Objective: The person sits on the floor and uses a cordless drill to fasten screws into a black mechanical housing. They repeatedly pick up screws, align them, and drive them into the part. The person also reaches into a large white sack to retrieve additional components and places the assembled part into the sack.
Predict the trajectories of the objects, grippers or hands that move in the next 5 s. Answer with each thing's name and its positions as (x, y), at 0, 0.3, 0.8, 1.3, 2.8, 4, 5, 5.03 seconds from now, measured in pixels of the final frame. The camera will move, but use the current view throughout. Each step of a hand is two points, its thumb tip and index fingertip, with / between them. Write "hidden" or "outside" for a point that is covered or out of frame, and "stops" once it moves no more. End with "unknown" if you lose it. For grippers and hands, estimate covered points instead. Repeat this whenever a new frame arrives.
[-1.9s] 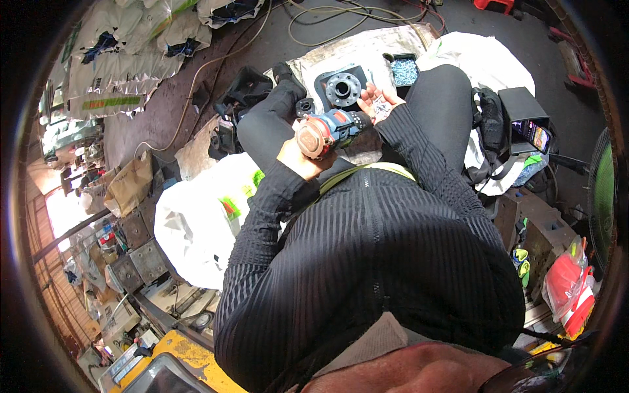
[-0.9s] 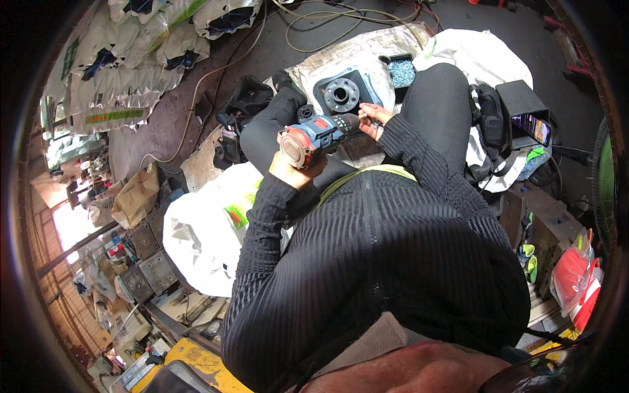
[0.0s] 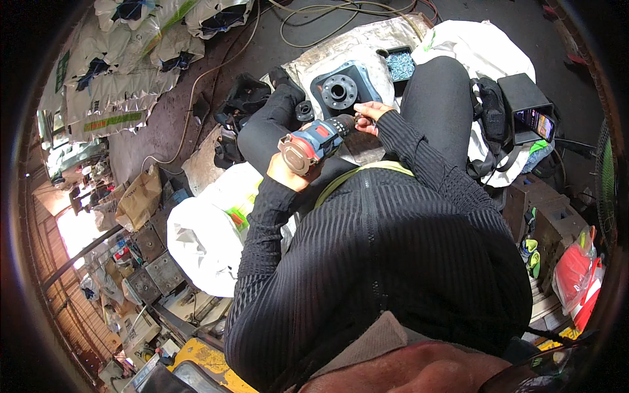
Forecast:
blue and red cordless drill: (313, 142) (326, 144) (316, 105) (322, 99) (309, 136) (311, 135) (301, 146) (300, 149)
black box holding a phone: (528, 108) (528, 108) (528, 108) (528, 108) (528, 108) (533, 83) (515, 78) (515, 78)
handful of small silver screws: (370, 123) (369, 126) hidden hidden (419, 124) hidden (433, 121) (421, 118)
left hand: (318, 166)/(316, 144) (322, 163)/(318, 140) (321, 129)/(311, 110) (319, 123)/(317, 106) (319, 158)/(322, 136) (313, 157)/(305, 146) (315, 174)/(315, 150) (314, 175)/(313, 155)
right hand: (358, 107)/(358, 110) (361, 106)/(354, 113) (362, 87)/(360, 93) (348, 92)/(353, 97) (416, 102)/(409, 100) (527, 106)/(530, 105) (441, 103)/(426, 90) (426, 105)/(411, 91)

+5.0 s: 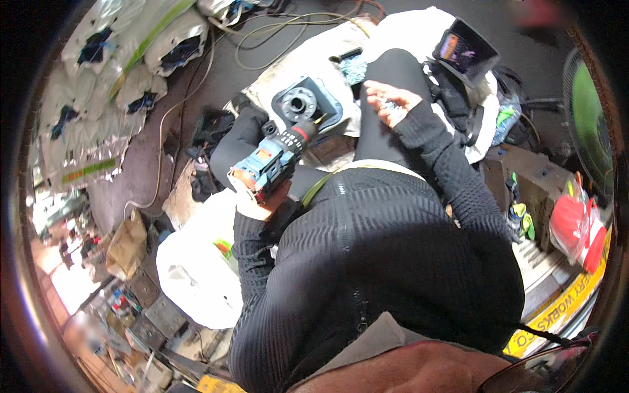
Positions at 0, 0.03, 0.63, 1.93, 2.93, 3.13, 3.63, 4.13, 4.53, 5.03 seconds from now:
blue and red cordless drill: (269, 161) (268, 164) (275, 159) (273, 158) (255, 125) (261, 110) (268, 97) (264, 110) (272, 98) (301, 203)
black housing with round flange: (306, 105) (306, 105) (306, 105) (306, 105) (303, 103) (304, 106) (300, 107) (301, 111) (302, 110) (294, 100)
handful of small silver screws: (391, 110) (379, 110) (348, 128) (333, 131) (331, 126) hidden hidden hidden hidden hidden
left hand: (288, 185)/(283, 162) (287, 187)/(282, 166) (288, 178)/(287, 157) (286, 173)/(283, 160) (275, 142)/(264, 120) (274, 131)/(261, 111) (276, 117)/(271, 99) (268, 127)/(265, 112) (276, 119)/(272, 102) (301, 214)/(281, 185)
right hand: (395, 91)/(378, 82) (381, 96)/(365, 86) (336, 113)/(321, 109) (321, 107)/(315, 116) (321, 103)/(313, 111) (323, 96)/(319, 101) (306, 102)/(312, 103) (305, 104)/(309, 104) (304, 101)/(308, 100) (310, 82)/(312, 87)

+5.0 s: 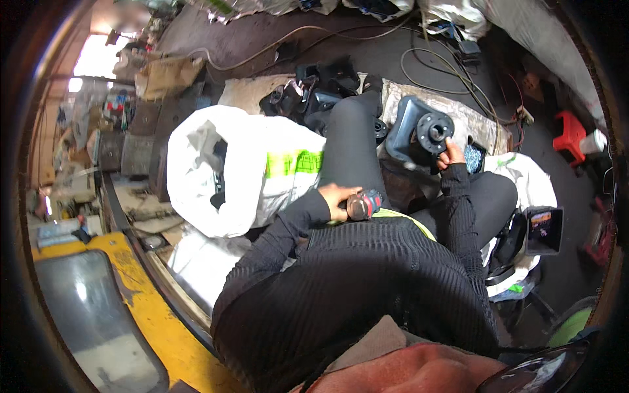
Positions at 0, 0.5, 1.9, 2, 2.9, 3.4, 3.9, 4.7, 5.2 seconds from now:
blue and red cordless drill: (362, 204) (360, 193) (360, 193) (360, 193) (360, 193) (360, 193) (360, 193) (367, 196) (390, 163)
black housing with round flange: (421, 133) (325, 82) hidden hidden hidden hidden hidden hidden hidden
black square housing: hidden hidden (382, 72) (429, 99) (427, 133) stops
round black flange with holes: hidden hidden hidden hidden hidden (492, 249) (435, 131) stops
left hand: (350, 209)/(362, 176) (309, 91)/(309, 96) (334, 95)/(362, 74) (404, 108)/(433, 101) (403, 146)/(419, 135) (413, 135)/(412, 132) (419, 122)/(420, 115) (356, 207)/(360, 184) (379, 186)/(402, 147)
right hand: (447, 138)/(445, 142) (428, 101)/(411, 98) (462, 189)/(449, 174) (491, 207)/(482, 190) (441, 278)/(451, 278) (490, 256)/(497, 257) (445, 147)/(446, 144) (449, 166)/(451, 147) (443, 166)/(446, 148)

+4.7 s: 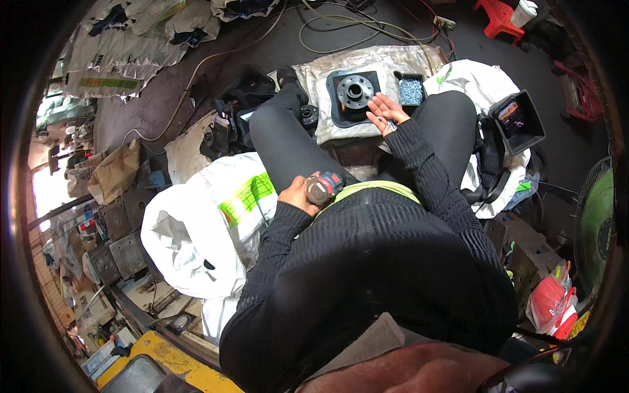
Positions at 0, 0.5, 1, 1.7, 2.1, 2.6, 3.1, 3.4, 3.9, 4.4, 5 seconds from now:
blue and red cordless drill: (322, 189) (313, 154) (327, 152) (329, 154) (312, 148) (328, 147) (302, 87) (310, 82) (312, 73) (312, 70) (325, 64)
handful of small silver screws: (387, 125) (382, 128) (376, 129) (372, 128) (371, 148) (371, 142) hidden hidden hidden hidden hidden
left hand: (320, 203)/(312, 181) (321, 178)/(319, 131) (329, 172)/(327, 131) (328, 173)/(325, 129) (318, 171)/(317, 129) (327, 163)/(326, 134) (307, 113)/(300, 88) (316, 107)/(307, 81) (313, 99)/(309, 73) (310, 94)/(307, 75) (320, 90)/(326, 71)
right hand: (386, 115)/(378, 96) (377, 119)/(372, 100) (369, 120)/(365, 102) (372, 115)/(364, 101) (368, 123)/(358, 128) (366, 121)/(358, 123) (374, 93)/(372, 100) (364, 92)/(364, 99) (363, 87)/(364, 94) (358, 88)/(360, 94) (360, 96)/(364, 101)

